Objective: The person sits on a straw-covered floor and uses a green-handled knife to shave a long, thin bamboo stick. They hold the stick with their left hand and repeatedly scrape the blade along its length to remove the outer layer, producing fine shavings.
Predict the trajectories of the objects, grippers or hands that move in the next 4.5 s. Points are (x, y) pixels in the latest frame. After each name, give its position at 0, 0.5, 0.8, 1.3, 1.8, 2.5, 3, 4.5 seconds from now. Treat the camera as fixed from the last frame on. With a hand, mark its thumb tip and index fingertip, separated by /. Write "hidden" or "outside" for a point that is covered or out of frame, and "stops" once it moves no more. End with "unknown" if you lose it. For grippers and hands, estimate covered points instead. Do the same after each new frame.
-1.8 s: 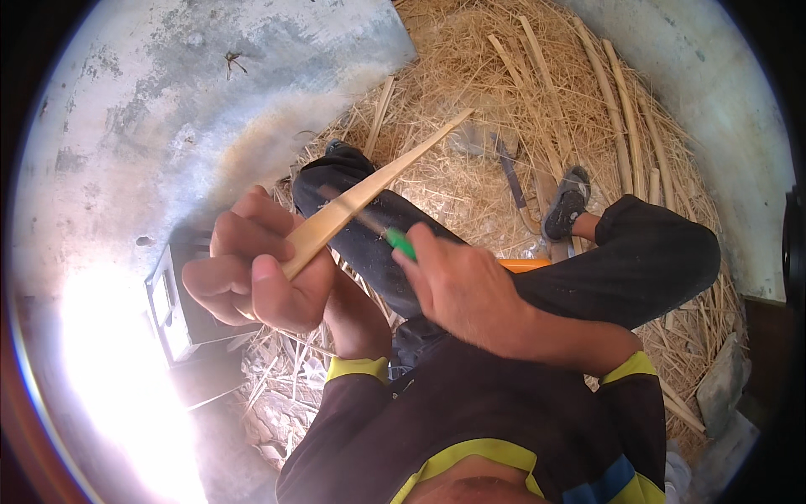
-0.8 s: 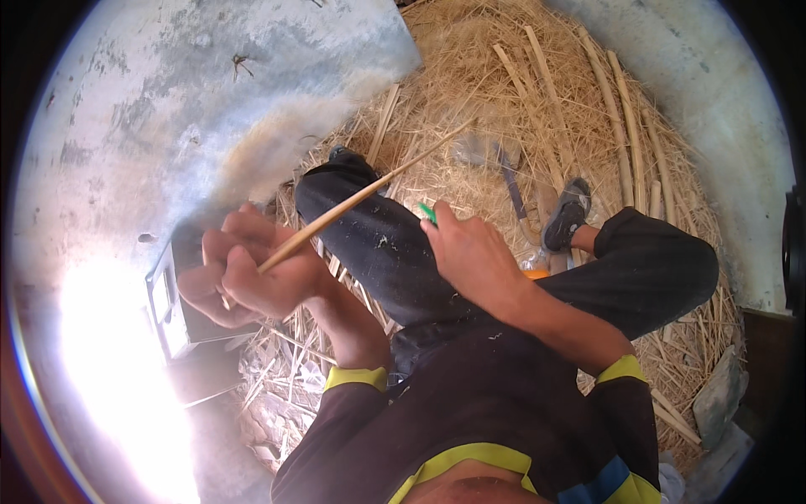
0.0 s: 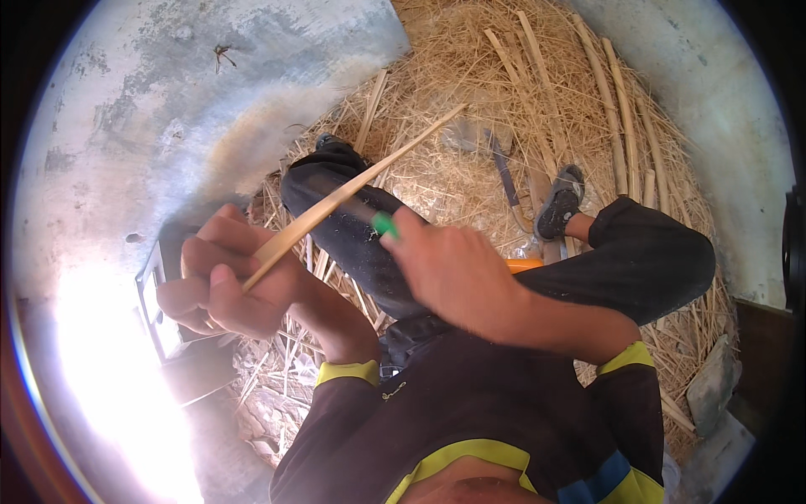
long thin bamboo strip: (348, 189) (343, 187) (336, 190) (317, 184) (304, 192) (301, 188) (329, 166) (341, 166)
green-handled knife: (382, 223) (381, 203) (417, 188) (419, 173) (407, 179) (430, 155) (411, 169) (419, 167)
left hand: (203, 252)/(211, 276) (207, 252)/(206, 272) (192, 245)/(205, 274) (189, 243)/(203, 274) (188, 239)/(200, 272) (189, 241)/(202, 273) (182, 245)/(199, 270) (193, 242)/(202, 275)
right hand: (396, 246)/(416, 237) (391, 226)/(408, 217) (419, 203)/(435, 198) (413, 187)/(426, 178) (411, 188)/(423, 180) (426, 171)/(439, 167) (408, 182)/(421, 176) (416, 180)/(429, 176)

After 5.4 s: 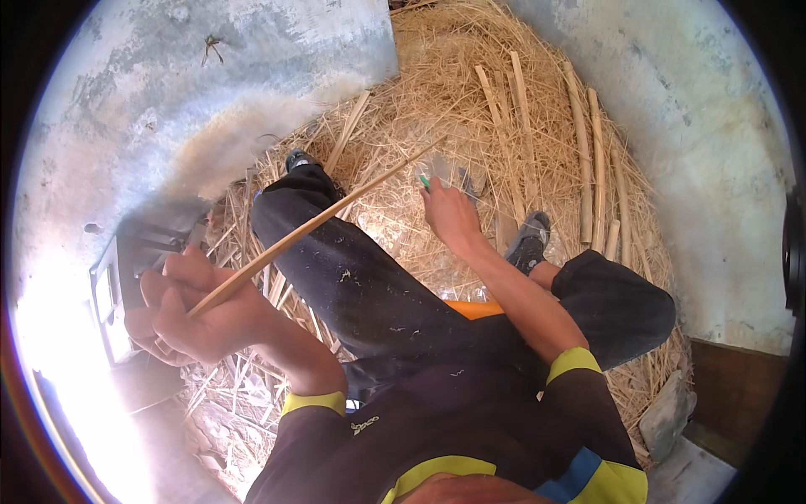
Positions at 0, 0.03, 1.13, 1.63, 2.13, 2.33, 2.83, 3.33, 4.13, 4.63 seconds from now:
long thin bamboo strip: (327, 213) (325, 213) (309, 211) (322, 210) (337, 224) (339, 226) (332, 228) (328, 215) (318, 225) (351, 257)
green-handled knife: (424, 181) (415, 179) hidden (379, 211) (412, 200) (407, 196) (404, 202) (410, 185) (375, 242) (397, 237)
left hand: (161, 280)/(172, 310) (162, 283)/(174, 315) (158, 231)/(170, 273) (161, 240)/(189, 274) (163, 268)/(205, 312) (179, 283)/(214, 324) (176, 282)/(200, 319) (168, 274)/(195, 314) (164, 353)/(198, 324) (258, 331)/(255, 352)
right hand: (424, 189)/(434, 190) (418, 190)/(428, 191) (492, 204)/(496, 203) (383, 223)/(393, 207) (410, 211)/(423, 206) (403, 212)/(418, 208) (406, 209)/(420, 205) (415, 194)/(426, 193) (377, 247)/(394, 236) (394, 254)/(414, 247)

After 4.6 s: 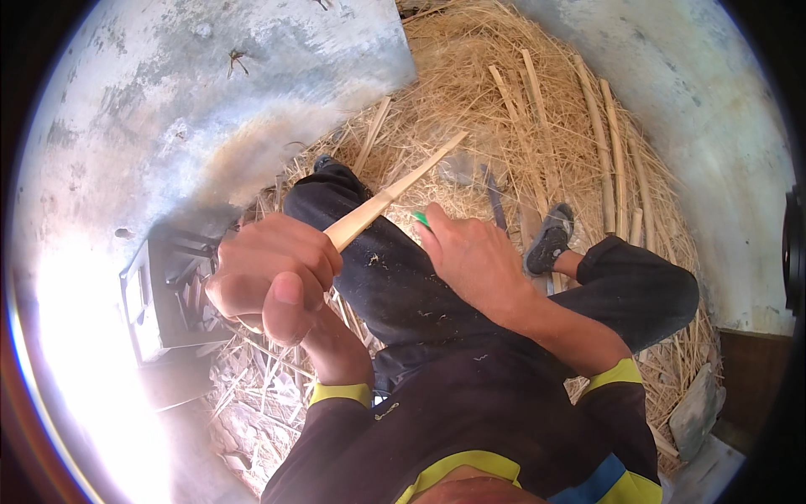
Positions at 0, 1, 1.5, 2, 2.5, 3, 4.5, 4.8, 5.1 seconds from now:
long thin bamboo strip: (371, 208) (360, 202) (356, 198) (355, 201) (356, 192) (356, 188) (370, 161) (365, 169) (363, 168)
green-handled knife: (419, 217) (407, 216) (418, 198) (430, 190) (441, 175) (449, 186) (462, 204) (433, 174) (408, 176)
left hand: (287, 268)/(283, 298) (228, 250)/(232, 285) (225, 257)/(230, 281) (218, 246)/(232, 280) (217, 238)/(223, 277) (209, 232)/(219, 272) (177, 207)/(209, 254) (179, 220)/(208, 259) (183, 214)/(202, 248)
right hand: (417, 231)/(435, 226) (417, 220)/(433, 215) (421, 208)/(434, 201) (428, 195)/(442, 191) (440, 187)/(447, 184) (457, 194)/(464, 193) (460, 208)/(465, 200) (427, 184)/(436, 182) (423, 184)/(430, 182)

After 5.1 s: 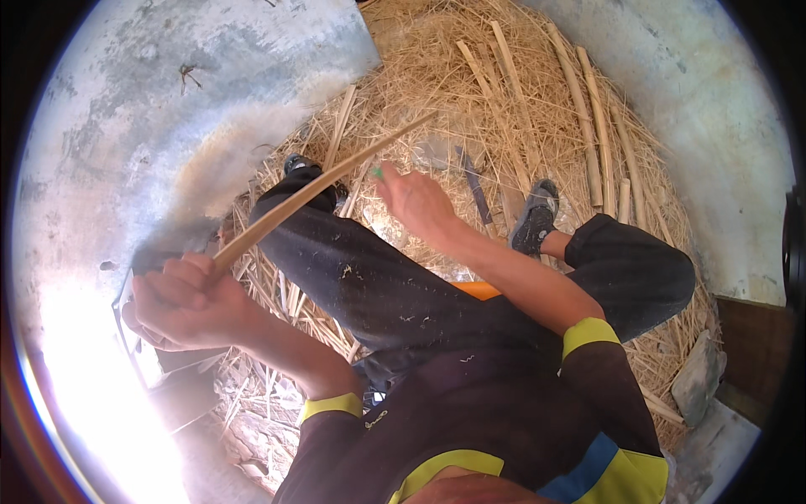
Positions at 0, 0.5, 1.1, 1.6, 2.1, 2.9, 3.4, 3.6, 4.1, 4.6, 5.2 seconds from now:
long thin bamboo strip: (315, 188) (321, 188) (314, 194) (318, 195) (314, 216) (317, 209) (314, 201) stops
green-handled knife: (377, 174) (405, 157) (401, 149) (416, 140) (378, 214) (379, 189) (416, 175) (388, 184) (373, 173) (406, 167) (403, 158)
left hand: (141, 274)/(166, 304) (144, 281)/(165, 310) (148, 288)/(170, 313) (155, 294)/(179, 324) (189, 313)/(197, 336) (165, 318)/(194, 333) (155, 291)/(177, 318) (156, 298)/(176, 327) (158, 304)/(176, 324) (151, 290)/(171, 319) (149, 288)/(169, 314)
right hand: (393, 181)/(401, 177) (415, 164)/(422, 160) (414, 158)/(422, 153) (412, 153)/(422, 152) (387, 217)/(401, 206) (386, 201)/(400, 190) (414, 182)/(423, 179) (396, 192)/(406, 186) (391, 185)/(398, 178) (413, 169)/(418, 162) (419, 168)/(420, 161)

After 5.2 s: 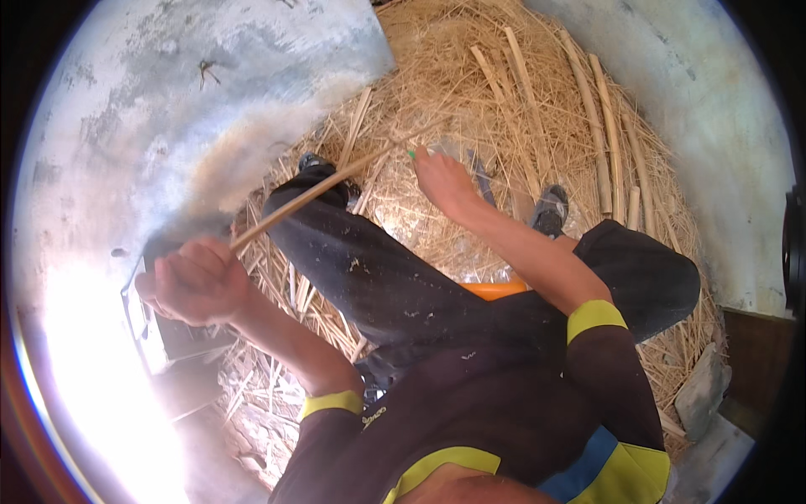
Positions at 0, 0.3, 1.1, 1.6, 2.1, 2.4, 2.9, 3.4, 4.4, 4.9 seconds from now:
long thin bamboo strip: (322, 186) (329, 169) (321, 183) (313, 168) (303, 188) (291, 192) (264, 164) (272, 181) (285, 140) (304, 146)
green-handled knife: (412, 154) (408, 156) (399, 160) (379, 147) (420, 154) (421, 156) (433, 146) (419, 141) (439, 153) (438, 144)
left hand: (161, 262)/(178, 288) (158, 242)/(173, 276) (162, 277)/(187, 297) (155, 247)/(173, 273) (155, 239)/(169, 270) (153, 221)/(164, 255) (97, 123)/(120, 164) (70, 209)/(121, 190) (62, 144)/(114, 170) (58, 191)/(122, 205)
right hand: (427, 164)/(429, 157) (464, 167)/(467, 165) (423, 173)/(419, 165) (391, 161)/(396, 154) (422, 158)/(428, 152) (425, 158)/(431, 149) (441, 155)/(445, 154) (422, 158)/(432, 152) (431, 139)/(432, 150) (443, 153)/(450, 153)

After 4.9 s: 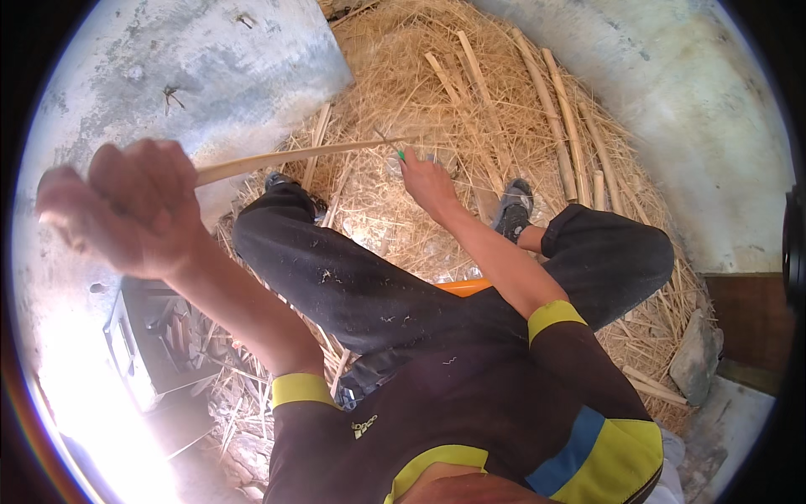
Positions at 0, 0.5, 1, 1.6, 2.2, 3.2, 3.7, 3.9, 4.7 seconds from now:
long thin bamboo strip: (271, 159) (271, 132) (280, 165) (274, 171) (259, 152) (277, 101) (271, 107) (266, 111) (262, 135)
green-handled knife: (401, 155) (454, 188) (384, 163) (403, 159) (397, 158) (432, 149) (397, 136) (425, 169) (392, 147)
left hand: (46, 205)/(105, 219) (55, 146)/(89, 189) (49, 260)/(97, 252) (61, 203)/(110, 241) (53, 154)/(103, 157) unknown
right hand: (406, 164)/(413, 163) (446, 197)/(454, 199) (390, 175)/(398, 173) (407, 170)/(412, 165) (400, 170)/(409, 164) (427, 158)/(431, 162) (394, 145)/(399, 153) (418, 157)/(419, 173) (405, 156)/(411, 154)

